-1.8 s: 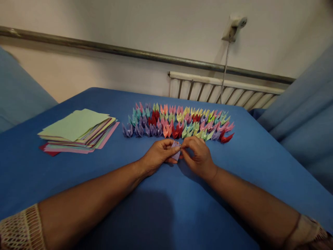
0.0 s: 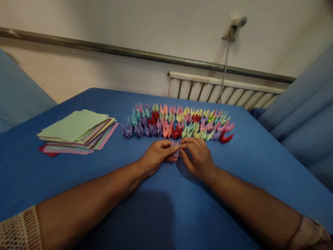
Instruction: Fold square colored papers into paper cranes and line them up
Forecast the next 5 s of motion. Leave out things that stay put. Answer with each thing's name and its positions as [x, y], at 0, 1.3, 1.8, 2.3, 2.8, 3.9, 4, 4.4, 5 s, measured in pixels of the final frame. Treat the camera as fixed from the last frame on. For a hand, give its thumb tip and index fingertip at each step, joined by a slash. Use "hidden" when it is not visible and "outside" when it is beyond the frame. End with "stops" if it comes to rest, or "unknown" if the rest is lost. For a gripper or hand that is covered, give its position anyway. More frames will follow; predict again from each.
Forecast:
left hand: [182, 147]/[181, 150] [179, 143]/[180, 143] [180, 145]/[180, 143] [179, 147]/[177, 144] [182, 154]/[180, 151] [183, 153]/[181, 151] [184, 153]/[181, 151] stops
right hand: [183, 151]/[179, 149] [184, 149]/[180, 150] [181, 148]/[181, 151] [186, 142]/[181, 148] [187, 146]/[185, 153] [187, 147]/[186, 153] [185, 149]/[185, 153] [184, 152]/[185, 155] [186, 152]/[187, 156]

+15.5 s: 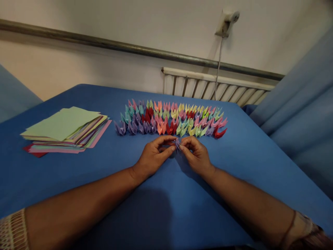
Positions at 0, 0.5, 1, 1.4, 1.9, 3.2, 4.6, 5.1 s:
purple paper crane: [177, 144] [175, 147] [176, 148] [174, 149] [174, 149] [176, 146] [173, 151] [174, 150]
left hand: [176, 148]/[177, 139] [174, 145]/[174, 144] [175, 147]/[176, 146] [173, 145]/[172, 146] [173, 144]/[172, 141] [174, 147]/[173, 142] [167, 154]/[166, 156] [168, 153]/[167, 155]
right hand: [181, 147]/[182, 148] [179, 149]/[180, 145] [179, 152]/[176, 150] [180, 152]/[178, 151] [179, 153]/[177, 152] [181, 150]/[180, 150] [181, 154]/[184, 156] [182, 152]/[181, 154]

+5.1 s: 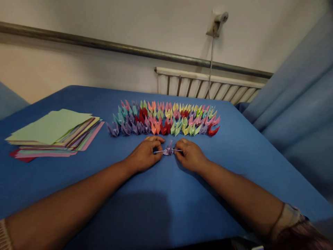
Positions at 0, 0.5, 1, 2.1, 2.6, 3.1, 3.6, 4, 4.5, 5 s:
purple paper crane: [169, 150] [168, 148] [166, 157] [165, 156] [168, 151] stops
left hand: [162, 153]/[161, 155] [164, 144]/[167, 143] [168, 149]/[167, 152] [168, 148]/[169, 151] [164, 141]/[170, 138] [167, 149]/[167, 150] [168, 149]/[166, 148] [166, 150]/[167, 150] [169, 151]/[171, 149] [166, 150]/[167, 146]
right hand: [176, 152]/[176, 154] [174, 150]/[173, 151] [172, 155]/[170, 156] [171, 157]/[170, 158] [174, 151]/[174, 154] [174, 151]/[175, 152] [172, 150]/[176, 151] [172, 151]/[176, 151] [173, 153]/[174, 152] [175, 153]/[176, 152]

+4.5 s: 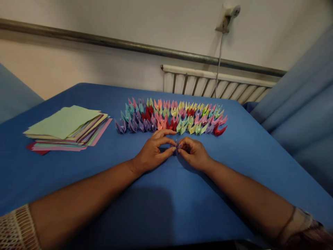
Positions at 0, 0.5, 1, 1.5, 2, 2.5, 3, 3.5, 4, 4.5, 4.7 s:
purple paper crane: [176, 148] [175, 148] [174, 148] [194, 147] [226, 126] stops
left hand: [175, 149]/[177, 147] [172, 148]/[173, 144] [171, 147]/[173, 149] [171, 146]/[172, 142] [170, 146]/[171, 145] [170, 147]/[172, 146] stops
right hand: [179, 151]/[180, 150] [181, 151]/[181, 150] [180, 151]/[180, 151] [197, 149]/[199, 148] [227, 126]/[230, 127] [224, 129]/[226, 128] stops

